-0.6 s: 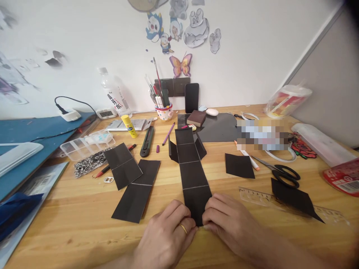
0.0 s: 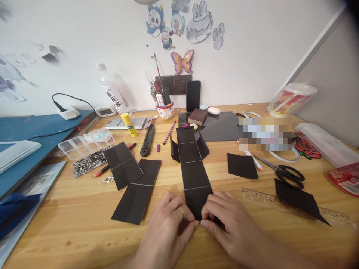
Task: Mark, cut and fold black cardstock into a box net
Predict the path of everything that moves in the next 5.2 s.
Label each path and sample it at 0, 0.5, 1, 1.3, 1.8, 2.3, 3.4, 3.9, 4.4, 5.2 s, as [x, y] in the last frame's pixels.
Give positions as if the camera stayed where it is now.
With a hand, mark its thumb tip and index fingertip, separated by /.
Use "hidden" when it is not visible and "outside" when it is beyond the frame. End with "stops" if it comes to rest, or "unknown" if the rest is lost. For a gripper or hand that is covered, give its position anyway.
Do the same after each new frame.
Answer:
black cardstock box net: [193, 170] [193, 170] [192, 170] [193, 170] [193, 170] [194, 170] [192, 183] [201, 195] [211, 210] [209, 144]
left hand: [193, 217]/[193, 226] [185, 216]/[188, 228] [188, 216]/[187, 224] [187, 217]/[188, 221] [184, 219]/[201, 220] [194, 220]/[211, 218] [170, 247]/[188, 256] [166, 161]/[164, 149] [177, 164]/[178, 161] [179, 131]/[199, 133]
right hand: [206, 218]/[207, 225] [204, 218]/[208, 224] [204, 217]/[207, 223] [206, 215]/[207, 221] [215, 213]/[215, 219] [223, 206]/[225, 214] [237, 263]/[217, 238] unknown

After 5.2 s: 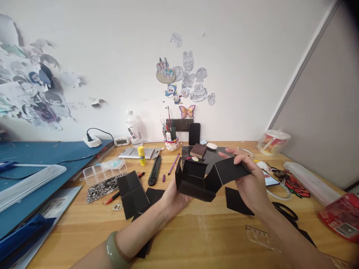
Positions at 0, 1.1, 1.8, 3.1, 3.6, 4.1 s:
black cardstock box net: [206, 178] [205, 187] [202, 193] [205, 202] [203, 205] [203, 209]
left hand: [184, 165]/[199, 168] [187, 174]/[197, 175] [190, 177]/[200, 173] [188, 172]/[207, 181] [192, 174]/[206, 185] [196, 176]/[207, 192]
right hand: [232, 164]/[238, 166] [223, 188]/[219, 163] [210, 200]/[208, 172] [216, 191]/[215, 192] [214, 192]/[209, 186] [214, 193]/[210, 193]

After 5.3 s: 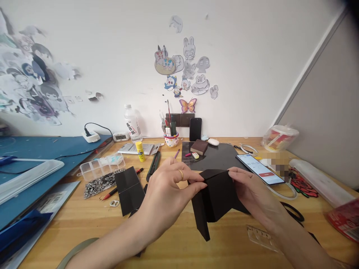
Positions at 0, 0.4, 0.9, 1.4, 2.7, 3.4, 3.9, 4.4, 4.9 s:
black cardstock box net: [216, 198] [215, 193] [213, 198] [209, 196] [212, 201] stops
left hand: [204, 183]/[206, 182] [197, 178]/[201, 171] [225, 237]/[204, 165] [214, 225]/[203, 187] [218, 224]/[203, 190] [217, 224]/[200, 185] [216, 222]/[203, 184] stops
right hand: [227, 172]/[233, 181] [228, 171]/[230, 177] [222, 203]/[222, 212] [209, 218]/[206, 224] [225, 210]/[224, 210] [227, 210]/[228, 210] [226, 204]/[227, 202] [225, 198]/[227, 200] [224, 199]/[228, 202]

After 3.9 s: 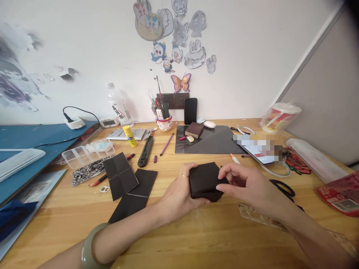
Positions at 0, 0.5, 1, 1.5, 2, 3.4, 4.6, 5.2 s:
left hand: [208, 202]/[196, 166] [209, 203]/[196, 165] [210, 204]/[196, 165] [208, 200]/[198, 165] [211, 201]/[198, 166] [211, 195]/[195, 170] [208, 194]/[195, 169] [208, 192]/[195, 168]
right hand: [218, 186]/[220, 183] [218, 179]/[221, 181] [217, 181]/[222, 183] [224, 179]/[219, 183] [224, 180]/[223, 179] [221, 179]/[222, 183] [223, 177]/[222, 184] [221, 181]/[222, 184]

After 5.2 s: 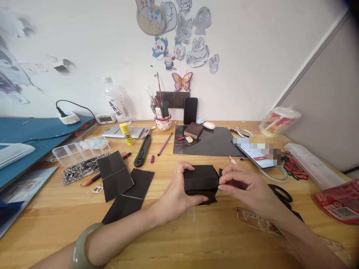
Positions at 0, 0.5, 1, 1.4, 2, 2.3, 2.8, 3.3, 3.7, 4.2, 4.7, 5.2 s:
black cardstock box net: [201, 183] [201, 182] [200, 183] [201, 182] [200, 180] [201, 181] [203, 181] [200, 182] [203, 184] [206, 184] [210, 185] [203, 186]
left hand: [207, 196]/[193, 171] [206, 196]/[193, 171] [206, 195]/[192, 172] [208, 196]/[193, 172] [210, 196]/[197, 175] [210, 198]/[195, 175] [207, 201]/[198, 167] [200, 178]/[192, 161] [204, 188]/[193, 162] [201, 185]/[192, 162] [207, 202]/[192, 163] [184, 170]/[184, 154]
right hand: [220, 185]/[221, 189] [225, 188]/[220, 185] [222, 192]/[218, 188] [214, 188]/[221, 189] [215, 193]/[224, 191] [215, 192]/[220, 185] [216, 188]/[219, 178] [211, 196]/[214, 158] [211, 184]/[213, 159] [214, 191]/[216, 159] [223, 203]/[226, 162] [231, 166]/[215, 160]

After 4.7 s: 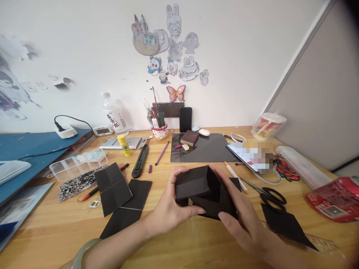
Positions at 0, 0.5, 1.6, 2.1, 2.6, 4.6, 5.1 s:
black cardstock box net: [205, 192] [199, 193] [205, 191] [197, 175] [208, 185] [216, 181] [215, 201]
left hand: [203, 209]/[188, 171] [180, 178]/[180, 162] [182, 179]/[188, 165] [174, 168]/[180, 165] [181, 172]/[186, 168] [176, 197]/[197, 184] [178, 207]/[185, 205]
right hand: [218, 209]/[218, 169] [224, 171]/[210, 167] [230, 168]/[219, 163] [221, 176]/[212, 171] [216, 175]/[218, 187] unknown

